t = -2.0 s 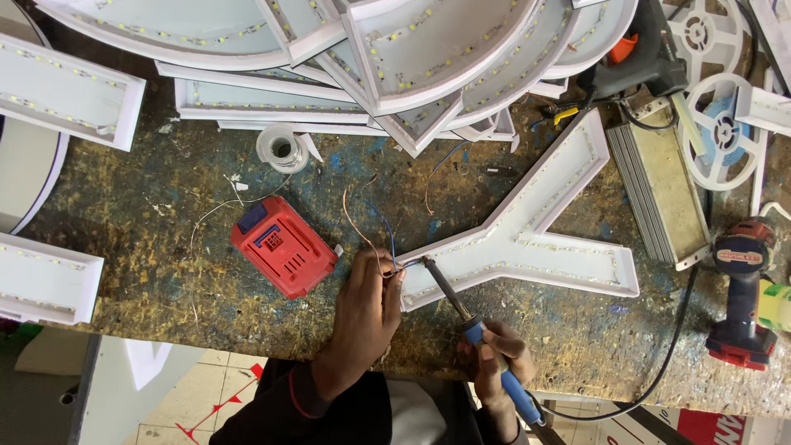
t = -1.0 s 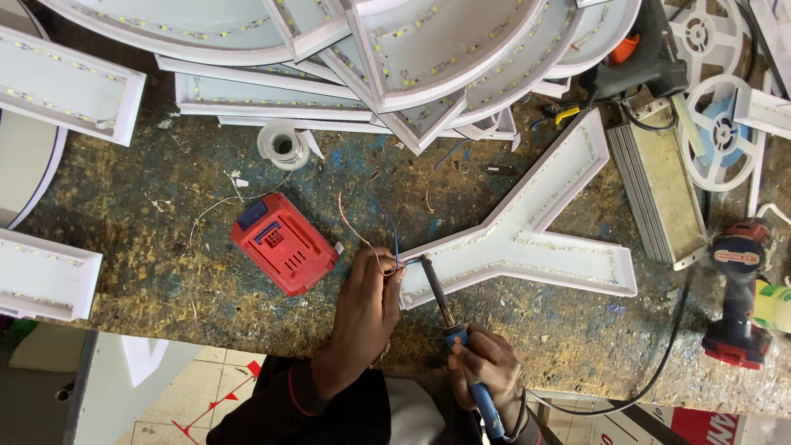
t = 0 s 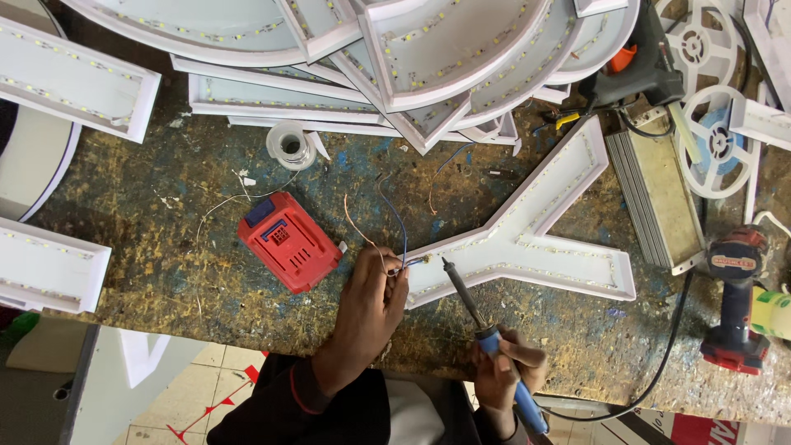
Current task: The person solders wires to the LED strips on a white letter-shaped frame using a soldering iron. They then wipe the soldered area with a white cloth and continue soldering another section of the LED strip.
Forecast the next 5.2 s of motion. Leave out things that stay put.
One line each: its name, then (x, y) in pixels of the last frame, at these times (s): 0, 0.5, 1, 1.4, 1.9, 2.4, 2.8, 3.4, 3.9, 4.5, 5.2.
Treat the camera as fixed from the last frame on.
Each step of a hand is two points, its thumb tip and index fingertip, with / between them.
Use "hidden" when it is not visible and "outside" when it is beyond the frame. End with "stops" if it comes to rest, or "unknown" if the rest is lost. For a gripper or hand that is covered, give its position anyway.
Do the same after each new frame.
blue-handled soldering iron: (491, 342) (478, 337) (480, 334) (486, 333) (486, 330) (497, 334) (491, 327) (476, 331) (473, 335) (469, 333) (479, 336)
short blue wire: (403, 226) (401, 229) (401, 230) (402, 232) (401, 227) (396, 237) (390, 233) (384, 230) stops
short copper-colored wire: (360, 231) (357, 233) (363, 234) (381, 239) (383, 239) (371, 238) (373, 234) (369, 232) (363, 230) (358, 228) (351, 228)
right hand: (501, 353)/(504, 357) (491, 350)/(490, 349) (496, 345)/(493, 348) (502, 343)/(499, 345) (500, 338)/(497, 341) (512, 345)/(510, 346) (504, 334)/(503, 336) (490, 343)/(489, 343) (483, 348)/(481, 342) (480, 350)/(476, 340) (493, 356)/(489, 344)

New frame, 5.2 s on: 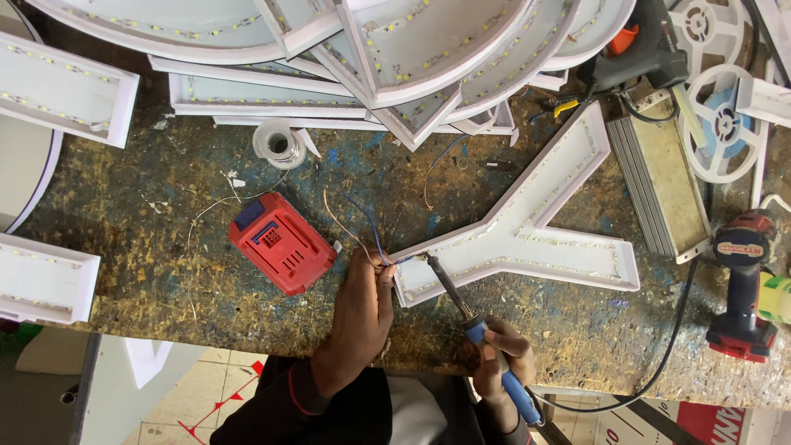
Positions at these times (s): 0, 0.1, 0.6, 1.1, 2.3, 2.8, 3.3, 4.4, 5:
short blue wire: (373, 227) (373, 227) (369, 227) (369, 227) (367, 225) (367, 226) (360, 234) (319, 268) (494, 198)
short copper-colored wire: (344, 227) (344, 227) (340, 229) (347, 227) (345, 227) (347, 227) (337, 226) (421, 273) (421, 273)
left hand: (387, 273)/(389, 266) (388, 273)/(389, 266) (385, 272)/(388, 266) (384, 273)/(388, 264) (383, 273)/(389, 264) (382, 274)/(388, 262) (384, 276)/(389, 264) (379, 294)/(373, 288) (437, 307)/(441, 289)
right hand: (493, 353)/(489, 340) (491, 349)/(487, 341) (472, 353)/(468, 351) (486, 355)/(484, 346) (480, 348)/(476, 341) (478, 349)/(475, 340) (478, 348)/(476, 345) (491, 346)/(485, 340) (498, 348)/(494, 348)

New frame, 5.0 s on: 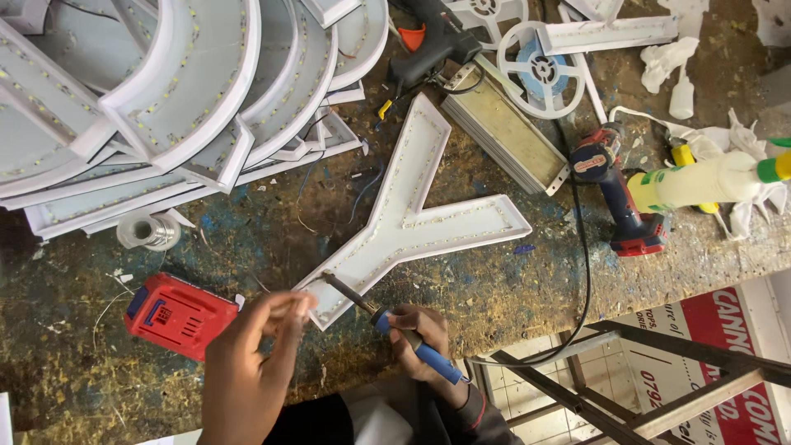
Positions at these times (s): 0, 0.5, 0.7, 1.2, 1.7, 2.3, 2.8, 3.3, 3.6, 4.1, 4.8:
blue-handled soldering iron: (386, 323) (383, 323) (401, 328) (408, 322) (397, 321) (384, 324) (379, 326) (372, 336) (370, 336) (387, 331) (407, 325)
short copper-colored wire: (261, 284) (261, 284) (217, 269) (209, 266) (211, 264) (205, 272) (206, 267) (207, 267) (205, 269) (203, 276) (187, 281)
left hand: (300, 315)/(309, 299) (277, 324)/(268, 296) (286, 312)/(279, 284) (294, 298)/(296, 291) (291, 295)/(293, 292) (292, 298)/(291, 293) (293, 301)/(297, 291) (291, 300)/(296, 297) (291, 302)/(295, 295) (294, 299)/(294, 293) (294, 298)/(288, 298)
right hand: (393, 331)/(396, 332) (392, 333)/(391, 327) (413, 333)/(414, 337) (415, 321)/(422, 331) (407, 326)/(406, 325) (392, 333)/(395, 331) (387, 337)/(390, 336) (377, 352)/(378, 350) (376, 351)/(379, 351) (395, 336)/(402, 339) (422, 320)/(418, 326)

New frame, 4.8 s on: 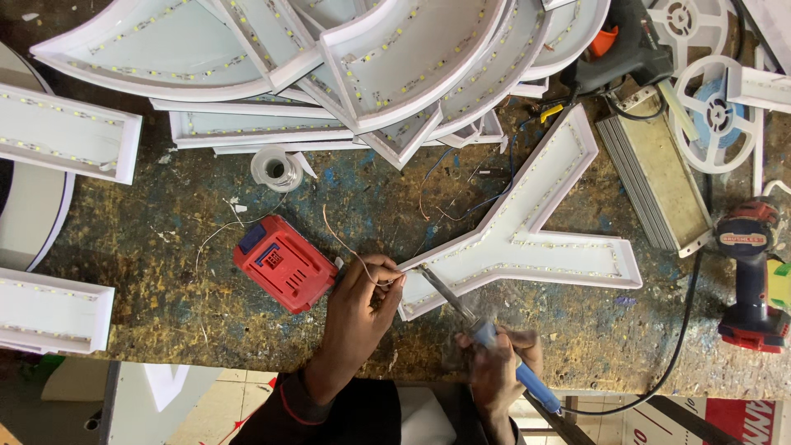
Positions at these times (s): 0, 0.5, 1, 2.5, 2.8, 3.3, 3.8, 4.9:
blue-handled soldering iron: (484, 335) (488, 330) (482, 332) (503, 360) (498, 341) (474, 341) (468, 344) (451, 352)
right hand: (502, 336)/(497, 341) (505, 329)/(505, 343) (500, 330)/(495, 345) (517, 392)/(518, 365) (498, 361)/(507, 361) (474, 360)/(474, 357) (464, 363)/(465, 362) (450, 366)/(450, 372)

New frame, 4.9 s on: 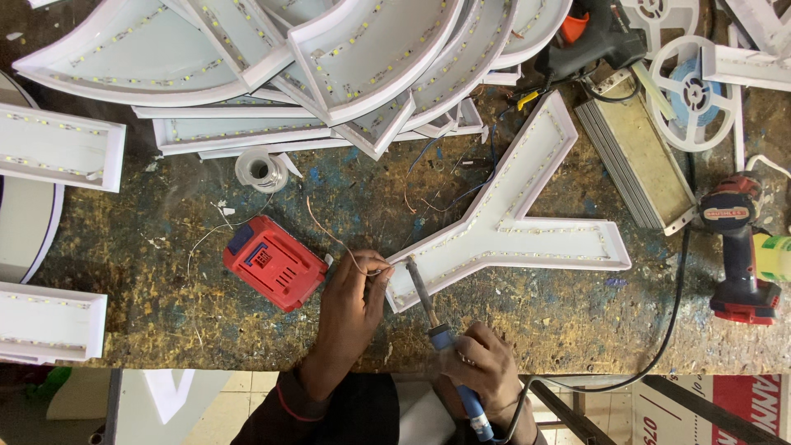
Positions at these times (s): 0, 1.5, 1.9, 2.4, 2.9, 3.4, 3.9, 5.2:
blue-handled soldering iron: (442, 340) (464, 328) (467, 330) (466, 330) (465, 326) (463, 325) (458, 329) (454, 332)
right hand: (443, 354)/(442, 359) (471, 339)/(480, 341) (473, 340)/(482, 345) (473, 341)/(483, 341) (470, 341)/(475, 340) (467, 339)/(475, 340) (459, 342)/(466, 340) (455, 346)/(462, 349)

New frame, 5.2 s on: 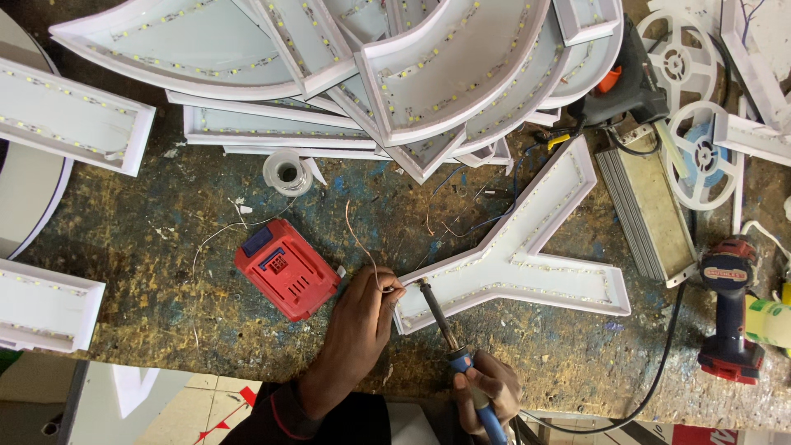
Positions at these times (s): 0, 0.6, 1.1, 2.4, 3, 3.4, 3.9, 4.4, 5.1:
blue-handled soldering iron: (461, 362) (460, 362) (456, 363) (474, 371) (467, 360) stops

